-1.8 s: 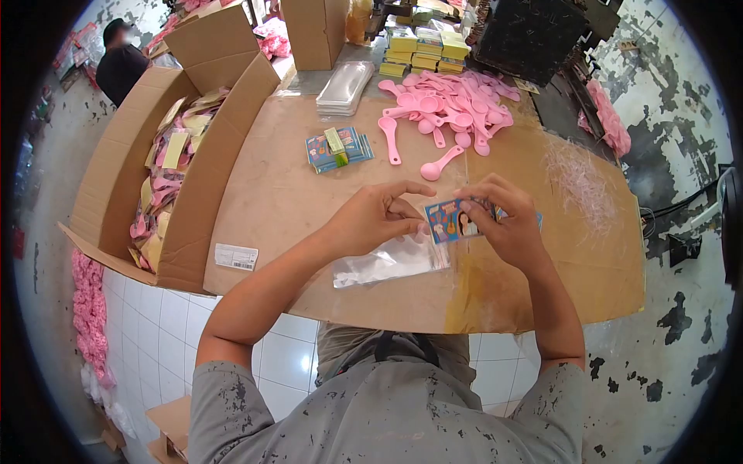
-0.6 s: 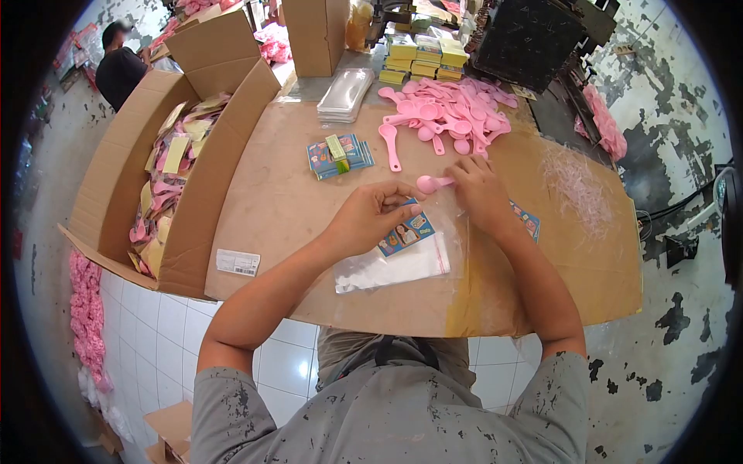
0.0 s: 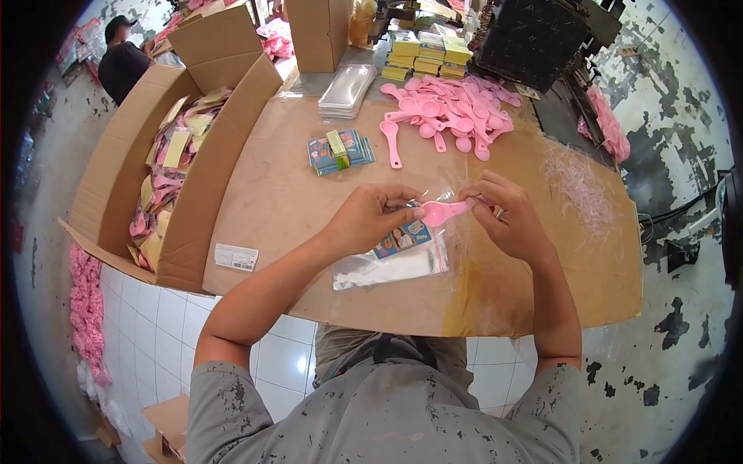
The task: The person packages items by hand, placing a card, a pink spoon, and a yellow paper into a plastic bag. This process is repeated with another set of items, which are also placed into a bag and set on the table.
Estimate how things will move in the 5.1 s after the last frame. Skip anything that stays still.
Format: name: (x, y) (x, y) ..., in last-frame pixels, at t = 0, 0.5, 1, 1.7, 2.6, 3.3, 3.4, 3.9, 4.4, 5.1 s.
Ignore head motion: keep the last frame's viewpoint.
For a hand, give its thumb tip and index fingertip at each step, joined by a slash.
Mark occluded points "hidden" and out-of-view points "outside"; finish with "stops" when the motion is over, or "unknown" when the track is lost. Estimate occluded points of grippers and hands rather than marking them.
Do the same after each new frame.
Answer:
blue picture card with yellow back: (401, 238) (402, 266) (410, 244) (422, 254) (429, 247) (430, 239) (430, 241) (431, 228) (438, 231) (436, 217)
clear plastic bag: (406, 232) (406, 260) (421, 236) (421, 246) (429, 243) (429, 238) (430, 239) (430, 230) (437, 234) (436, 219)
pink plastic spoon: (446, 211) (392, 262) (396, 267) (402, 275) (420, 276) (415, 269) (417, 270) (415, 255) (428, 265) (431, 248)
left hand: (419, 214)/(423, 203) (425, 230)/(442, 223) (429, 239)/(442, 198) (422, 225)/(429, 190) (425, 212)/(435, 192) (420, 213)/(427, 209) (420, 212)/(427, 209) (420, 206)/(428, 197) (416, 201)/(429, 197) (420, 200)/(427, 185)
right hand: (475, 203)/(464, 195) (468, 221)/(445, 186) (459, 200)/(464, 195) (439, 199)/(439, 186) (602, 204)/(605, 180) (568, 188)/(565, 165) (520, 195)/(515, 169) (453, 206)/(446, 197) (467, 209)/(456, 203) (453, 226)/(445, 202)

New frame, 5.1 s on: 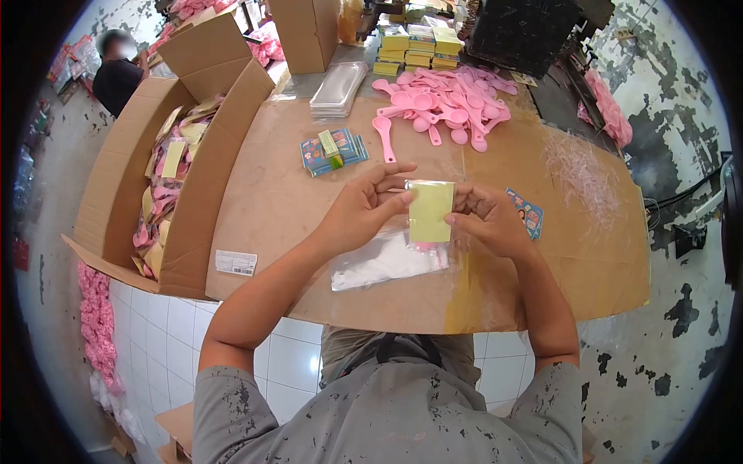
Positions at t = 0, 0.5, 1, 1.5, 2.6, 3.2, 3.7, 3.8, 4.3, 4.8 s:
blue picture card with yellow back: (431, 212) (186, 100) hidden hidden hidden hidden hidden hidden hidden hidden
clear plastic bag: (431, 215) (190, 93) hidden hidden hidden hidden hidden hidden hidden hidden
pink plastic spoon: (426, 245) (210, 68) hidden hidden hidden hidden hidden hidden hidden hidden
blue picture card with yellow back: (527, 215) (527, 215) (520, 215) (524, 212) (443, 224) (381, 213) (368, 209) (374, 210) (389, 220) (400, 241)
clear plastic bag: hidden (386, 257) (389, 258) (391, 253) (419, 237) (388, 223) (388, 215) (391, 214) (394, 220) (406, 245)
pink plastic spoon: (384, 136) (384, 136) (384, 136) (384, 136) (384, 136) (384, 136) (428, 195) (436, 203) (440, 198) (445, 189)
pile of pink plastic spoons: (447, 99) (447, 99) (447, 99) (447, 99) (447, 99) (456, 99) (453, 112) stops
left hand: (412, 197)/(420, 180) (257, 109)/(276, 94) (409, 240)/(412, 213) (406, 224)/(401, 209) (425, 235)/(431, 186) (405, 199)/(401, 159) (402, 193)/(404, 172) (401, 192)/(404, 176) (403, 190)/(408, 173) (422, 221)/(429, 207)
right hand: (449, 221)/(440, 196) (515, 186)/(513, 162) (521, 208)/(521, 194) (525, 197)/(530, 189) (460, 212)/(459, 187) (378, 118)/(387, 91) (420, 170)/(419, 150) (432, 178)/(427, 158) (455, 200)/(449, 186) (454, 174)/(470, 131)

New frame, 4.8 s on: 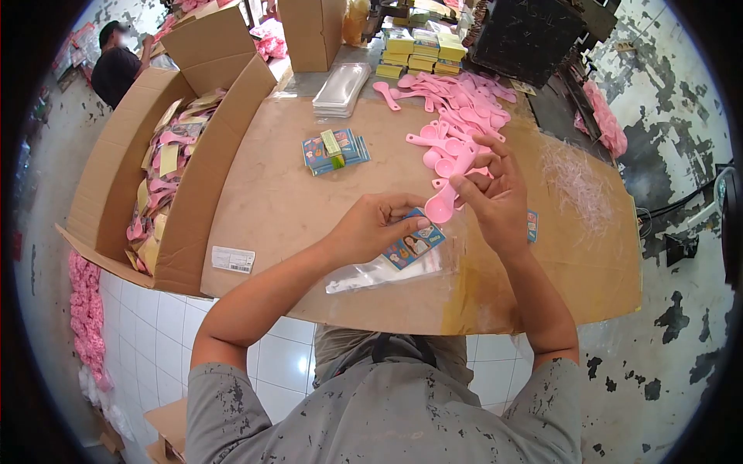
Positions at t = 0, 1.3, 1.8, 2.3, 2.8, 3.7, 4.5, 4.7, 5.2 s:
blue picture card with yellow back: (412, 241) (424, 239) (424, 239) (417, 243) (412, 240) (416, 222) (429, 224) (430, 223) (428, 214)
clear plastic bag: (406, 246) (424, 243) (422, 238) (416, 242) (410, 240) (415, 225) (429, 225) (430, 227) (428, 219)
pink plastic spoon: (450, 193) (427, 255) hidden hidden hidden (416, 251) (426, 253) (428, 258) (429, 251)
left hand: (424, 223)/(431, 209) (430, 221)/(443, 197) (424, 213)/(440, 186) (418, 215)/(424, 172) (417, 214)/(429, 181) (408, 184)/(419, 190) (411, 200)/(424, 187) (408, 201)/(423, 191) (409, 193)/(420, 181)
right hand: (458, 178)/(474, 138) (442, 200)/(452, 191) (449, 174)/(453, 158) (437, 189)/(439, 172) (513, 167)/(516, 168) (450, 212)/(446, 186) (454, 197)/(448, 189) (457, 200)/(449, 192) (449, 211)/(443, 183)

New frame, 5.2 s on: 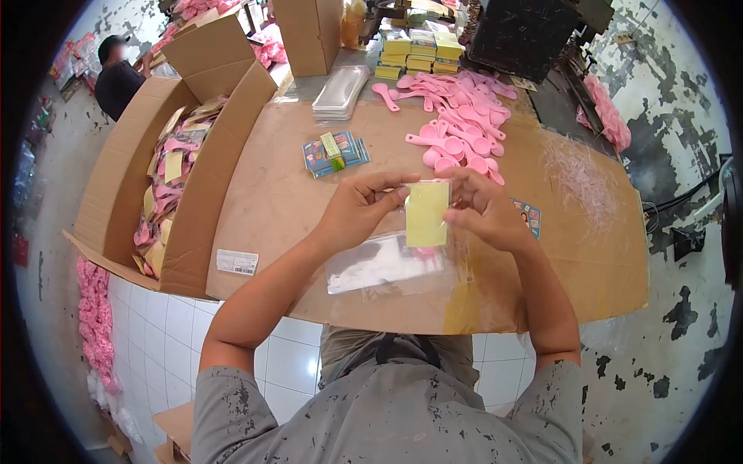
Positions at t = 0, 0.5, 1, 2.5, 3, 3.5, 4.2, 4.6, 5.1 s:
blue picture card with yellow back: (426, 213) (413, 170) hidden hidden hidden hidden hidden hidden hidden
clear plastic bag: (426, 218) (414, 175) hidden hidden hidden hidden hidden hidden hidden
pink plastic spoon: (426, 249) (426, 213) hidden hidden hidden hidden hidden hidden hidden
blue picture card with yellow back: (527, 217) (527, 217) (527, 217) (526, 205) (469, 199) (466, 205) (442, 218) (409, 237) (407, 236)
clear plastic bag: hidden (380, 261) (380, 261) (391, 255) (407, 243) (400, 242) (416, 235) (414, 234) (406, 240)
left hand: (406, 192)/(418, 180) (380, 173)/(387, 162) (407, 225)/(406, 203) (450, 277)/(448, 267) (434, 216)/(428, 178) (434, 225)/(428, 181) (434, 235)/(438, 186) (428, 227)/(434, 191) (428, 228)/(434, 195)
right hand: (447, 209)/(441, 182) (476, 185)/(467, 161) (529, 204)/(529, 186) (536, 193)/(540, 183) (480, 212)/(478, 186) (480, 211)/(478, 189) (460, 218)/(461, 204) (473, 201)/(459, 190) (483, 159)/(491, 134)

